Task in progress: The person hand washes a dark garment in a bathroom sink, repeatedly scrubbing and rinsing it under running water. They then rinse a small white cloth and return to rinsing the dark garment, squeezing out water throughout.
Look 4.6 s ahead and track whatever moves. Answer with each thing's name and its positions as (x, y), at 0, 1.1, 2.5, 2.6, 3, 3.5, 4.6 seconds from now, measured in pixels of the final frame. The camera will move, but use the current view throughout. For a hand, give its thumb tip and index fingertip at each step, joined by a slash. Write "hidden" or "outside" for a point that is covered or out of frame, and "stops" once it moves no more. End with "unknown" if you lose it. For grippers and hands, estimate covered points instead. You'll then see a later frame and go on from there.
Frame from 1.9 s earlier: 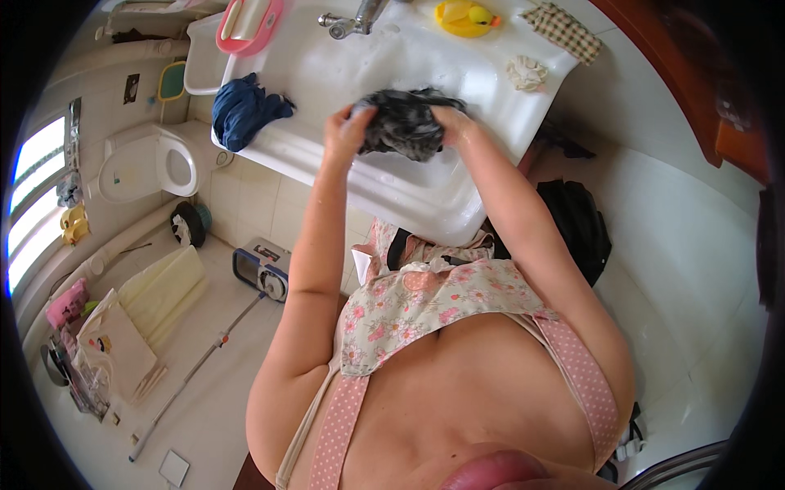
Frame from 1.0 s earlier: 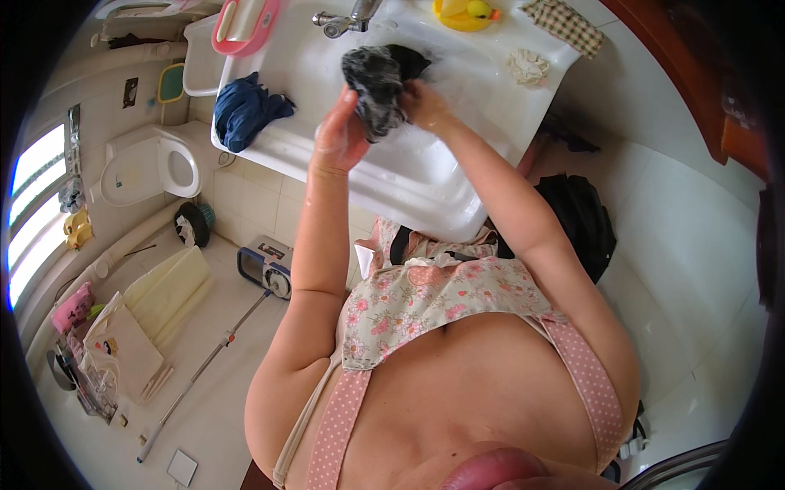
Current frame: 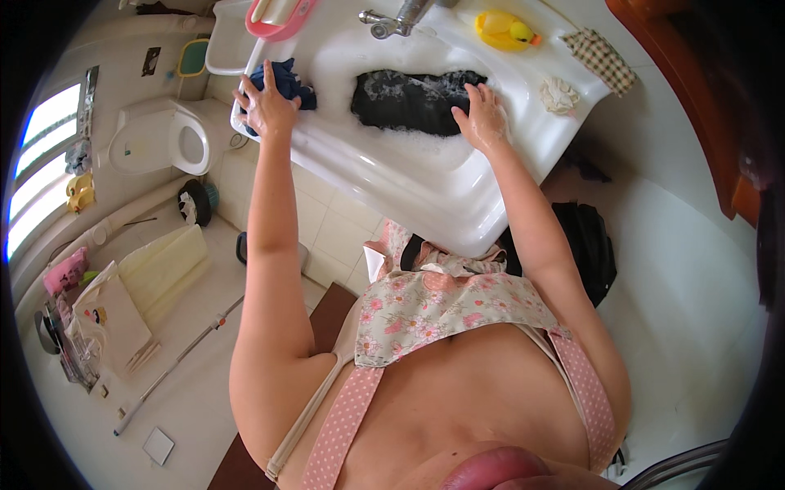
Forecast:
dark garment: (411, 102) (397, 102) (400, 94) (404, 92) (394, 86) (401, 111) (390, 100)
left hand: (299, 98)/(272, 65) (408, 106)/(395, 96) (408, 104)/(389, 82) (405, 90)/(396, 80) (359, 86)/(392, 79) (395, 93)/(398, 99) (391, 91)/(410, 92)
right hand: (458, 106)/(472, 85) (437, 120)/(441, 107) (425, 112)/(430, 99) (418, 96)/(428, 89) (357, 116)/(356, 98) (412, 79)/(409, 70) (381, 77)/(388, 76)

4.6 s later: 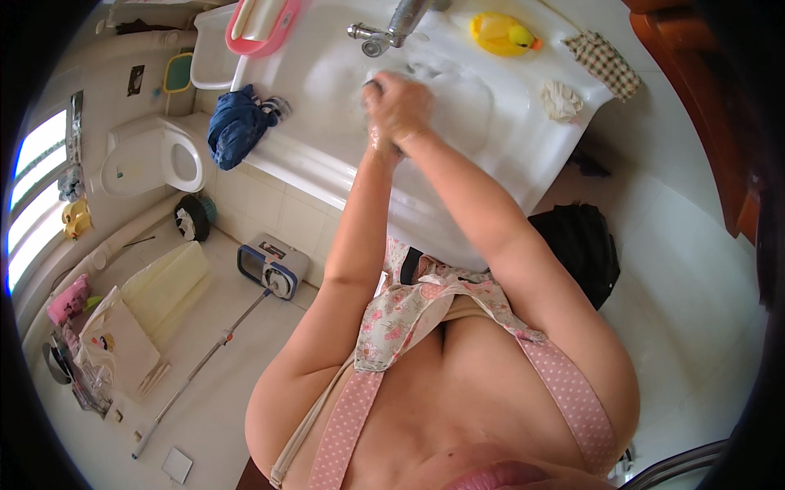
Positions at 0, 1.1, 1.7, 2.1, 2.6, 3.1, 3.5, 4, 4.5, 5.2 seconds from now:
dark garment: (385, 110) (384, 103) (402, 91) (396, 113) (392, 103) (398, 92) (390, 91) (380, 102) (395, 116) (384, 93)
left hand: (385, 100)/(406, 99) (361, 98)/(388, 88) (387, 101)/(370, 94) (382, 86)/(380, 90) (372, 89)/(393, 83) (385, 99)/(375, 97) (388, 99)/(367, 96) (364, 96)/(390, 88) (388, 103)/(391, 106) (350, 84)/(378, 80)
right hand: (375, 88)/(382, 86) (356, 130)/(357, 115) (426, 102)/(422, 76) (404, 92)/(409, 83) (360, 102)/(364, 89) (426, 89)/(425, 71) (418, 97)/(421, 89) (342, 130)/(348, 110) (406, 77)/(409, 68) (364, 127)/(355, 114)

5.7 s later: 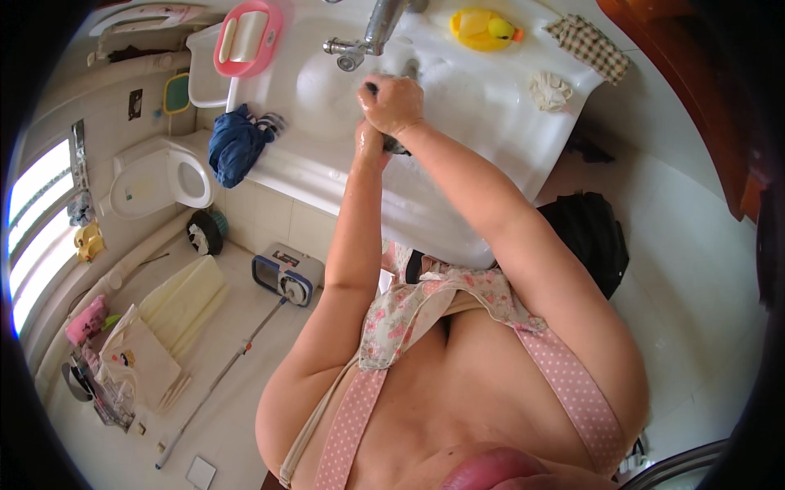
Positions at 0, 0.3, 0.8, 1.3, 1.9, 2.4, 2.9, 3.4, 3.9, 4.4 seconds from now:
dark garment: (391, 125) (389, 99) (376, 99) (380, 116) (375, 113) (353, 108) (383, 123) (378, 98) (420, 112) (410, 111)
left hand: (375, 101)/(388, 103) (378, 114)/(360, 106) (351, 88)/(376, 83) (371, 98)/(387, 97) (373, 111)/(346, 105) (341, 106)/(364, 94) (379, 114)/(378, 113) (409, 132)/(383, 92) (424, 134)/(415, 103) (419, 130)/(410, 86)
right hand: (360, 93)/(366, 90) (408, 94)/(409, 74) (367, 122)/(362, 109) (356, 91)/(363, 87) (402, 122)/(397, 108) (337, 148)/(331, 135) (400, 91)/(398, 80) (396, 99)/(387, 85) (429, 80)/(401, 90) (413, 78)/(399, 80)

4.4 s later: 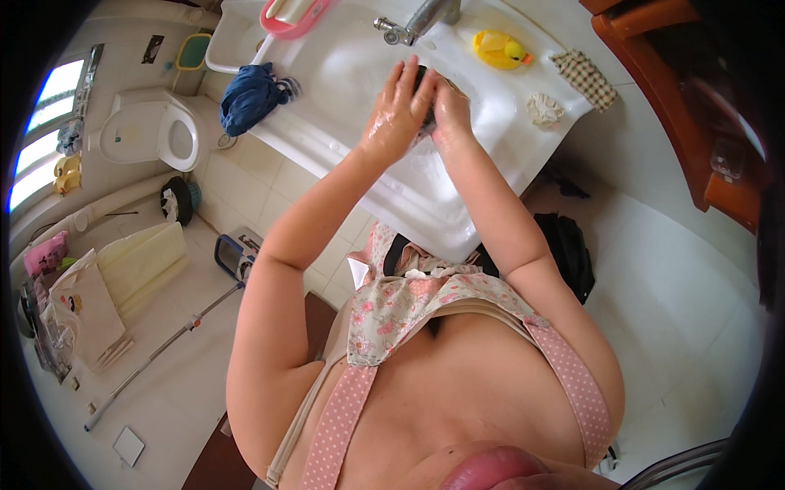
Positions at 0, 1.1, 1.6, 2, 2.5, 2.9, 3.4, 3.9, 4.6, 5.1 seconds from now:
dark garment: (426, 100) (369, 120) (375, 117) (399, 116) (409, 139) (405, 163) (332, 58) outside outside outside
left hand: (429, 119)/(435, 75) (385, 150)/(372, 134) (391, 149)/(379, 132) (407, 150)/(386, 124) (413, 154)/(393, 125) (414, 165)/(396, 132) (366, 65)/(334, 41) (379, 6)/outside (344, 117)/(353, 113) (365, 54)/(389, 60)
right hand: (436, 74)/(422, 74) (416, 102)/(415, 99) (412, 99)/(410, 97) (419, 98)/(418, 96) (443, 162)/(447, 161) (450, 158)/(452, 155) (448, 155)/(453, 155) (446, 153)/(451, 156) outside (366, 62)/(366, 65)

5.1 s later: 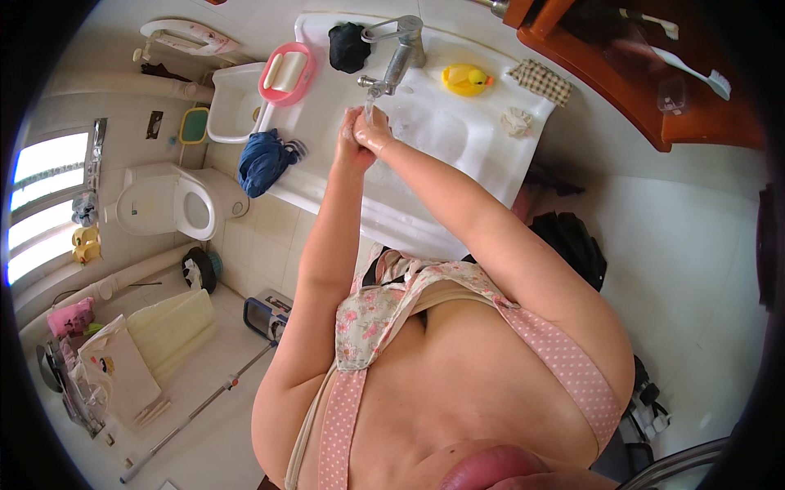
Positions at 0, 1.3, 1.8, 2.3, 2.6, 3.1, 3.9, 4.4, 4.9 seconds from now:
small white cloth: (516, 121) (365, 116) (350, 117) (358, 114) (361, 121) (367, 114) (373, 136) (369, 125) (360, 130)
left hand: (355, 110)/(376, 111) (360, 101)/(366, 105) (358, 115)/(357, 109) (361, 112)/(380, 109) (338, 112)/(363, 106) (366, 111)/(371, 104) (352, 113)/(367, 114) (345, 116)/(357, 117) (344, 118)/(357, 121)
right hand: (358, 117)/(358, 119) (365, 106)/(363, 116) (360, 110)/(354, 113) (376, 112)/(377, 105) (376, 111)/(377, 112) (380, 110)/(385, 116) (379, 114)/(378, 126) (388, 105)/(379, 109) (383, 113)/(377, 128)

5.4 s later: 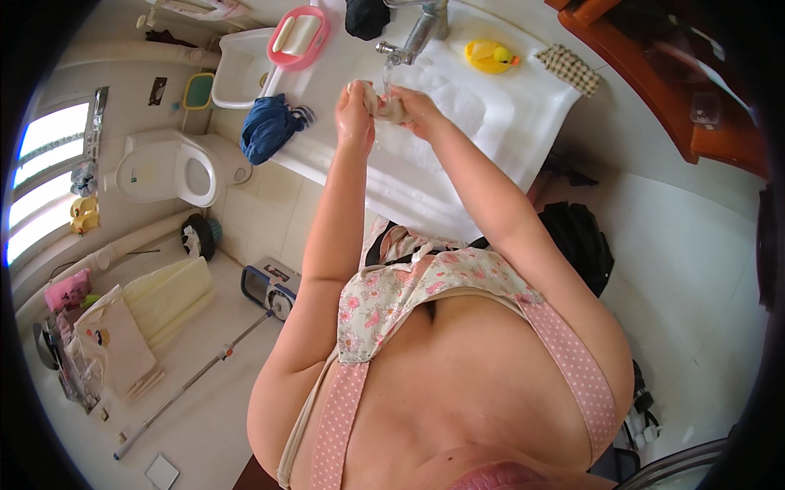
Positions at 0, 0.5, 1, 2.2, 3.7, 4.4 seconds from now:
small white cloth: (384, 105) (376, 101) (403, 109) (409, 98) (385, 109) (389, 105)
left hand: (364, 82)/(371, 86) (373, 89)/(386, 81) (391, 101)/(401, 95) (393, 79)/(404, 81) (371, 85)/(374, 80) (337, 140)/(328, 126)
right hand: (390, 90)/(387, 96) (372, 88)/(378, 97) (407, 69)/(409, 82) (371, 183)/(368, 159) (387, 85)/(374, 92) (392, 89)/(387, 94)

